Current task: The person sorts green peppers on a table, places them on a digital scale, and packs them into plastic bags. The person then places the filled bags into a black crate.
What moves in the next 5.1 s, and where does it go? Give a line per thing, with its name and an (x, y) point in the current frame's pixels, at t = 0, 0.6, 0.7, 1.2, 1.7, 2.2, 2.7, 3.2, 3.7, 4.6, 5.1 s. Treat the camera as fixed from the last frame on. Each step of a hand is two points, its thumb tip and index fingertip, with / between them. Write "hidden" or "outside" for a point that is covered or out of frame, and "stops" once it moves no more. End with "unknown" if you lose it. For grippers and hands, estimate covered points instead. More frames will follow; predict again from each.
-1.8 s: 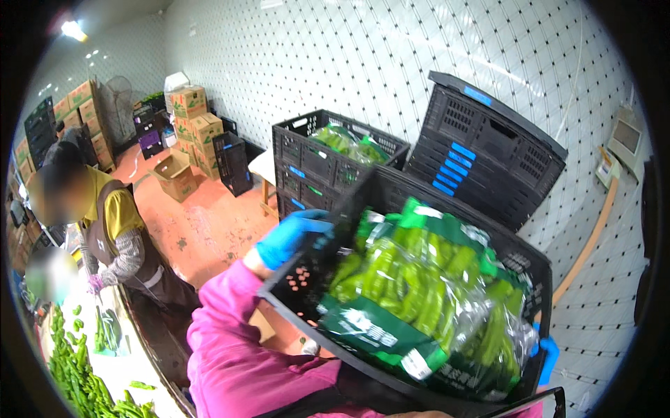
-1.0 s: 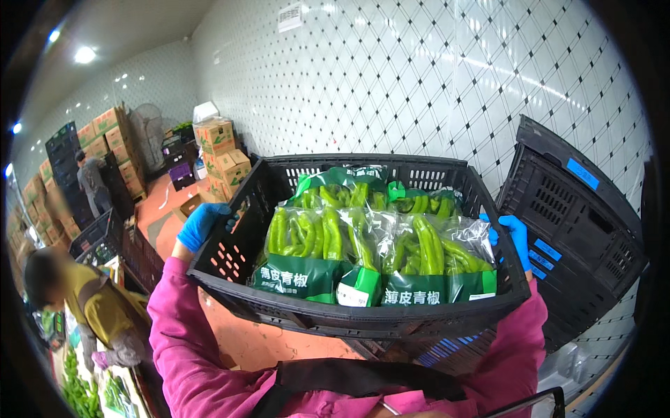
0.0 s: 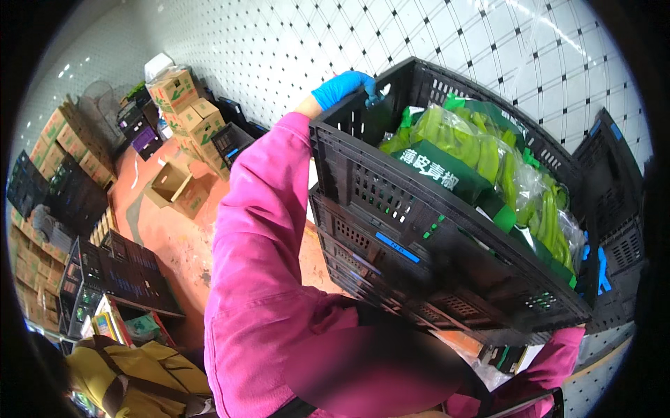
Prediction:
black crate of bagged peppers: (461, 199) (506, 217) (506, 217) (506, 217) hidden hidden hidden hidden hidden hidden hidden
left hand: (369, 89)/(374, 96) (329, 101)/(330, 97) (351, 157)/(352, 151) (485, 362)/(484, 362) outside outside outside outside/(551, 416) (565, 404)/(575, 406) unknown
right hand: (598, 255)/(590, 250) (563, 313)/(558, 304) (519, 349)/(518, 340) outside outside unknown

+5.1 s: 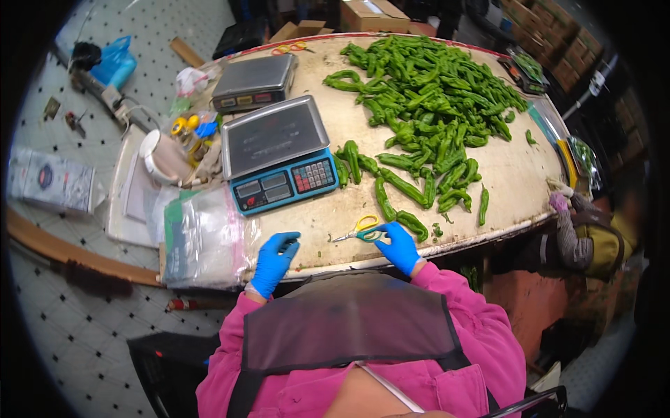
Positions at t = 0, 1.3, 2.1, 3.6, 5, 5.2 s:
thin green pepper: (384, 201) (360, 183) (361, 182) (280, 120) (279, 136) (279, 136)
curved green pepper: (404, 188) hidden (389, 168) (306, 123) stops
left hand: (296, 245)/(297, 235) (377, 192)/(376, 190) (372, 182)/(373, 176) (303, 136)/(291, 112) (367, 173)/(353, 163) (361, 169)/(338, 160)
right hand: (376, 241)/(380, 230) (393, 198)/(395, 199) (402, 164)/(383, 154) (451, 145)/(459, 141) (398, 148)/(398, 128) (412, 176)/(405, 164)

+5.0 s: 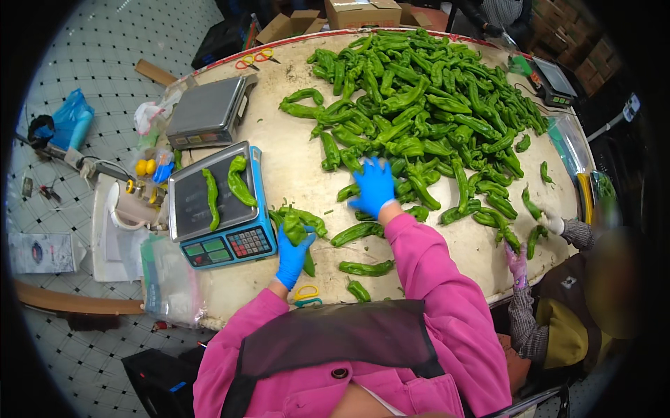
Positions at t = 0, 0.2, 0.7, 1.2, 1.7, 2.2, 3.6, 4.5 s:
long pointed green pepper: (296, 235) (302, 235) (315, 245) (288, 270) (302, 272) (313, 274) (330, 244) (272, 225)
long green pepper: hidden hidden hidden hidden hidden hidden (408, 159) (270, 202)
left hand: (311, 235)/(298, 220) (310, 224)/(288, 208) (317, 234)/(326, 236) (286, 252)/(296, 251) (295, 253)/(306, 247) (310, 254)/(319, 250) (331, 237)/(334, 224) (283, 221)/(278, 201)
right hand: (354, 200)/(356, 173) (367, 237)/(361, 222) (401, 251)/(397, 239) (407, 274)/(392, 265) (328, 259)/(325, 236) (448, 269)/(449, 248) (424, 151)/(406, 163) (393, 151)/(403, 139)

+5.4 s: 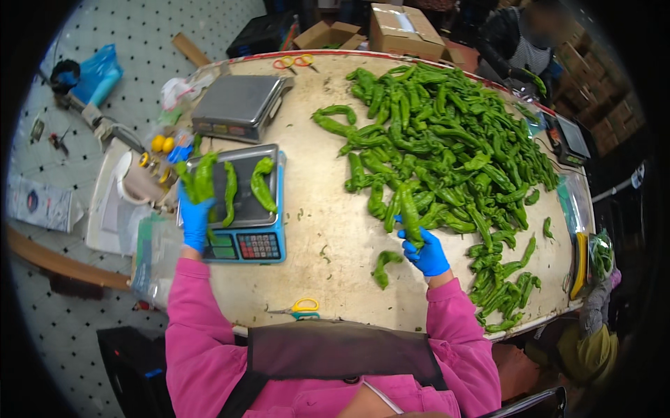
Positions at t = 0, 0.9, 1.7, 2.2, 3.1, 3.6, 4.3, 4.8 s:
long pointed green pepper: (189, 186) (208, 186) (210, 209) stops
straight green pepper: (409, 214) (389, 250) stops
slender tapered green pepper: hidden (438, 197) (386, 268) stops
thick wrinkled green pepper: hidden hidden hidden hidden (397, 273) (371, 253) (395, 233) (381, 236)
left hand: (212, 202)/(193, 179) (221, 194)/(203, 170) (355, 278)/(359, 265) (347, 278)/(351, 266) (384, 279)/(403, 254) (367, 275)/(365, 256) (394, 260)/(393, 244) (382, 265)/(386, 251)
right hand: (418, 226)/(400, 219) (441, 211)/(438, 203) (400, 214)/(411, 197) (499, 181)/(505, 171) (407, 268)/(397, 265) (505, 182)/(512, 177) (403, 264)/(402, 249) (478, 157)/(488, 149)

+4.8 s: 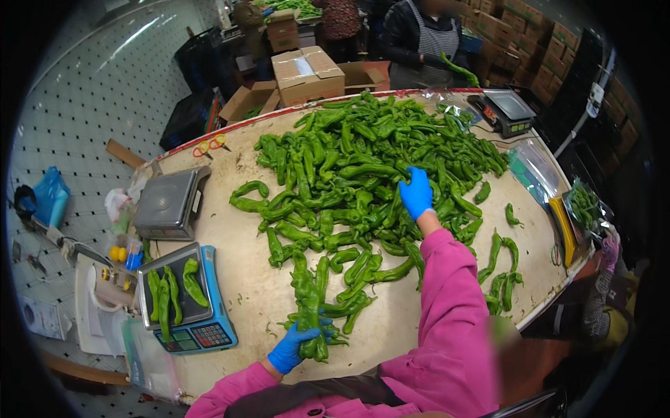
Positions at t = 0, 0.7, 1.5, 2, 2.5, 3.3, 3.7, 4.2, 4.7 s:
thick wrinkled green pepper: (307, 305) (279, 311) (295, 338) (255, 329) (165, 277) (166, 289) stops
long bent green pepper: hidden (354, 272) (321, 339) (286, 324) (178, 275) (178, 291) stops
large green pepper: (412, 208) (412, 208) (412, 208) hidden hidden (407, 215) (366, 272) (300, 353) (255, 361)
left hand: (317, 331)/(323, 315) (288, 328)/(298, 304) (301, 349)/(312, 335) (250, 331)/(271, 321) (187, 291)/(155, 275) (253, 331)/(239, 310) (289, 351)/(281, 329) (288, 367)/(282, 348) (250, 370)/(263, 368)
right hand: (399, 183)/(408, 170) (374, 266)/(368, 259) (327, 333)/(334, 313) (331, 341)/(325, 338) (326, 339)/(322, 335) (421, 229)/(410, 220) (394, 277)/(377, 272) (344, 353)/(320, 329) (303, 360)/(298, 355)

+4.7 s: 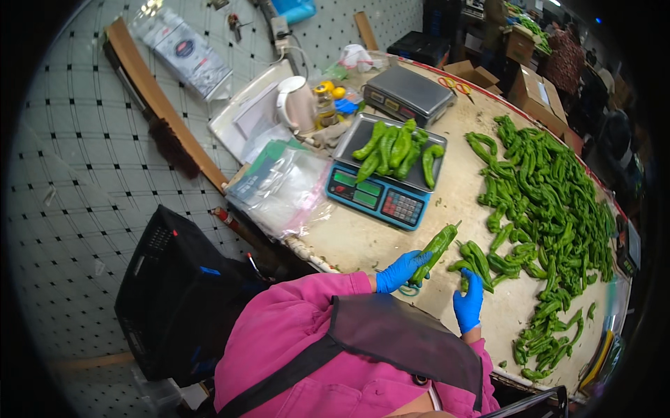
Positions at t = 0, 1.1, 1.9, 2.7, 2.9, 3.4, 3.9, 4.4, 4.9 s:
large green pepper: (435, 252) (417, 147) (432, 160) (400, 149) (395, 157) (414, 205) (441, 244) (578, 329) (600, 292)
left hand: (431, 255)/(431, 263) (367, 240)/(374, 230) (406, 179)/(403, 175) (388, 174)/(382, 165) (381, 190)/(376, 178) (382, 242)/(385, 227) (398, 269)/(408, 250) (408, 269)/(418, 252) (409, 262)/(414, 252)
right hand: (467, 278)/(465, 273) (416, 164)/(438, 147) (442, 159)/(454, 152) (416, 157)/(431, 141) (421, 170)/(433, 154) (420, 229)/(424, 212) (433, 258)/(437, 241) (570, 320)/(565, 325) (516, 202)/(521, 195)

